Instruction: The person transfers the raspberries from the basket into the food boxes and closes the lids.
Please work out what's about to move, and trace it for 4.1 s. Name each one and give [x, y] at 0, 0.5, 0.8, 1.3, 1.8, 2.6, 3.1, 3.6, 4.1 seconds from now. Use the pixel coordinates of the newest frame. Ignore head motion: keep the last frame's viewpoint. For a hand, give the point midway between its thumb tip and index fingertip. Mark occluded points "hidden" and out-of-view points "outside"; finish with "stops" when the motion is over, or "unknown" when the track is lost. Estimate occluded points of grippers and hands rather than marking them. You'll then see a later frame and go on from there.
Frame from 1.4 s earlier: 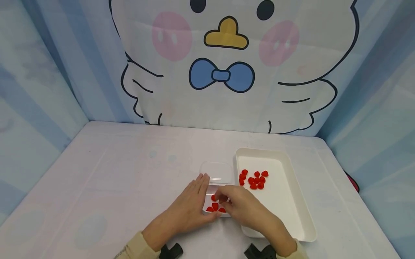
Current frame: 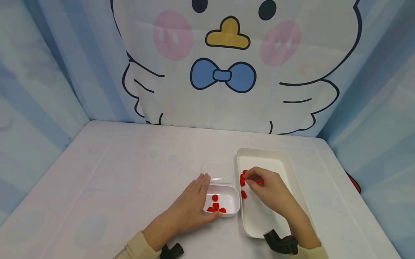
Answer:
right hand: [247, 180] [245, 185] [245, 187] [244, 188] [244, 189] [243, 189] [244, 188] [245, 183] [243, 183]

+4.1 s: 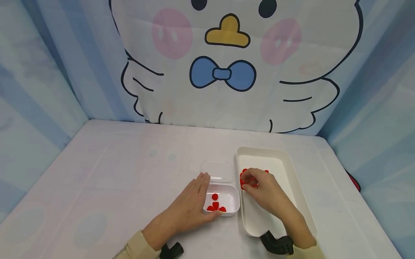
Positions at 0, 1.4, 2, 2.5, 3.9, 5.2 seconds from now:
red raspberry: [243, 186] [227, 191] [221, 196] hidden [220, 201] [220, 201]
right hand: [243, 183] [227, 188] [220, 194] [217, 197] [240, 180] [261, 173]

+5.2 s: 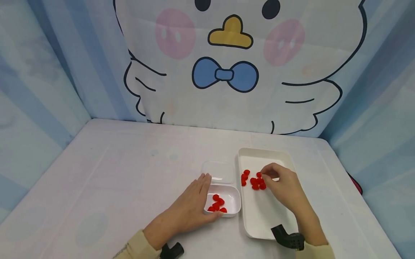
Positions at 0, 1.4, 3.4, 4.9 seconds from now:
red raspberry: hidden [268, 174] [270, 180] [249, 185]
right hand: [262, 174] [266, 175] [268, 180] [248, 181]

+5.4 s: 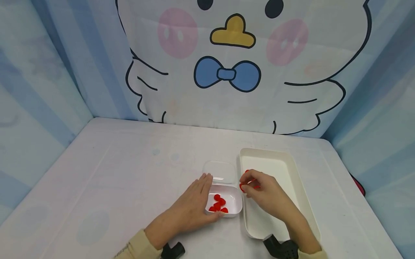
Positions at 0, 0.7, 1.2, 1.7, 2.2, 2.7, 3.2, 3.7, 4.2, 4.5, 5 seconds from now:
red raspberry: [242, 186] [229, 192] [226, 195] [228, 200] [229, 205] stops
right hand: [242, 185] [228, 191] [225, 195] [225, 196] [238, 183] [251, 177] [259, 172] [262, 172] [265, 173] [265, 174] [266, 180]

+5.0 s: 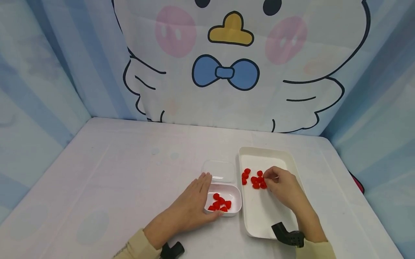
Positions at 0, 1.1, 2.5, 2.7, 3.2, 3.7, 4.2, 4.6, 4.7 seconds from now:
right hand: [265, 178] [262, 181] [263, 184] [262, 184] [263, 184] [261, 187] [261, 184] [259, 182] [258, 182]

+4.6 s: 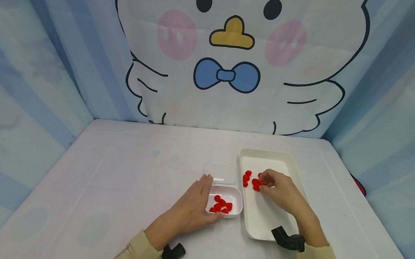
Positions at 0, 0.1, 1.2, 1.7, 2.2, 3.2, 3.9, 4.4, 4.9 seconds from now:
red raspberry: [261, 183] [260, 183] [246, 184] [242, 186] [235, 187] [224, 195] [228, 196] stops
right hand: [260, 184] [259, 184] [246, 185] [241, 185] [235, 187] [224, 194] [223, 196] [230, 190] [239, 183]

